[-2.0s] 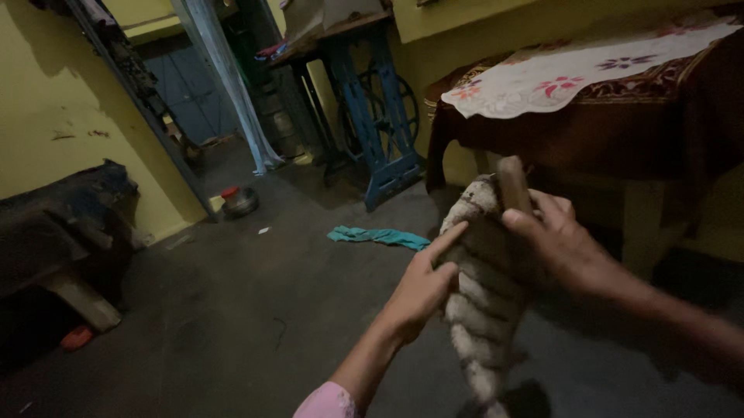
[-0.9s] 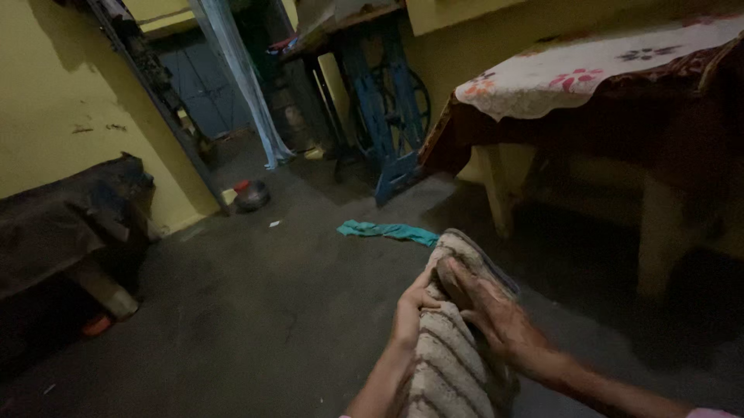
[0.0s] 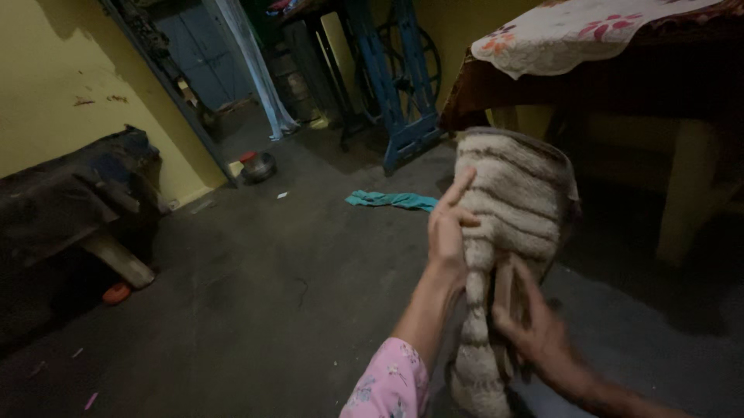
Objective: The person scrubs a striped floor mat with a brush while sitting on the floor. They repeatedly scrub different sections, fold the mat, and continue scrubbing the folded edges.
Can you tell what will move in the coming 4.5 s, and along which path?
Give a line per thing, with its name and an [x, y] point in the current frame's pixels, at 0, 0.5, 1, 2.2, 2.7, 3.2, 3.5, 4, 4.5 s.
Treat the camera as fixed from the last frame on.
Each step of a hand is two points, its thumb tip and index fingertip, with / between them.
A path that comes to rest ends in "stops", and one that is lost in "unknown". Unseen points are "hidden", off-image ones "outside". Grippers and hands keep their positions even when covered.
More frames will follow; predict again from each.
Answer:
beige striped floor mat: [500, 246] [495, 288] [477, 290] [445, 287] [441, 277] [439, 272] [438, 288] [449, 266] [415, 295]
wooden scrub brush: [506, 308] [552, 213] [524, 269] [491, 282] [491, 296] [465, 257] [448, 231] [490, 219] [524, 320]
left hand: [472, 219]/[473, 167] [483, 230]/[482, 187] [461, 245]/[461, 202] [423, 244]/[436, 202] [413, 233]/[428, 186] [391, 207]/[383, 171] [404, 219]/[393, 184] [400, 196]/[396, 169] [384, 226]/[378, 189]
right hand: [494, 305]/[517, 263] [550, 217]/[568, 170] [513, 248]/[539, 234] [503, 299]/[490, 250] [491, 306]/[471, 259] [480, 305]/[466, 272] [458, 267]/[466, 206] [491, 248]/[505, 195] [518, 283]/[520, 270]

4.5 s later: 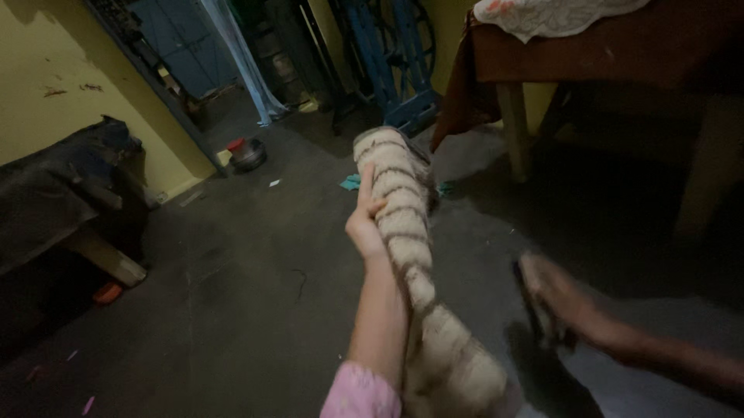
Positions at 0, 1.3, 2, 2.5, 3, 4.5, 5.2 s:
beige striped floor mat: [416, 276] [425, 379] [421, 397] [418, 396] [425, 398] [419, 376] [434, 381]
wooden scrub brush: [535, 300] [406, 382] [398, 284] [378, 333] [391, 333] outside [464, 360]
left hand: [381, 202]/[373, 160] [358, 415]/[335, 374] outside/[343, 350] outside/[344, 348] [363, 405]/[340, 342] outside/[378, 385] outside/[389, 382]
right hand: [529, 261]/[530, 246] [419, 409]/[390, 390] [387, 308]/[388, 289] [385, 324]/[381, 304] [400, 354]/[390, 323] outside/[422, 398] [480, 393]/[455, 363]

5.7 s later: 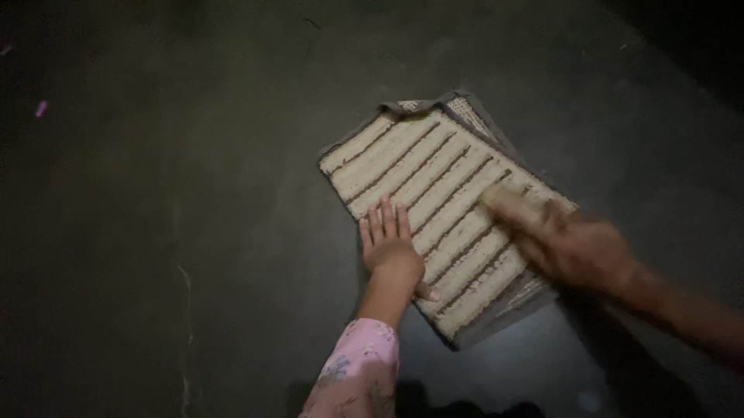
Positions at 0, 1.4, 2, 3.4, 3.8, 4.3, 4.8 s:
beige striped floor mat: [451, 215] [441, 213] [500, 216] [489, 211] stops
wooden scrub brush: [517, 211] [480, 188] [455, 260] [456, 307] [454, 361] [470, 283] [466, 311]
left hand: [426, 305]/[398, 204] [431, 301]/[382, 208] [480, 336]/[416, 234] [415, 278]/[415, 237] [417, 271]/[416, 234] [442, 293]/[415, 231] [425, 286]/[405, 224]
right hand: [514, 260]/[479, 219] [479, 205]/[486, 159] [481, 252]/[434, 249] [487, 297]/[447, 293] [474, 326]/[442, 327] [511, 285]/[458, 267] [494, 295]/[462, 284]

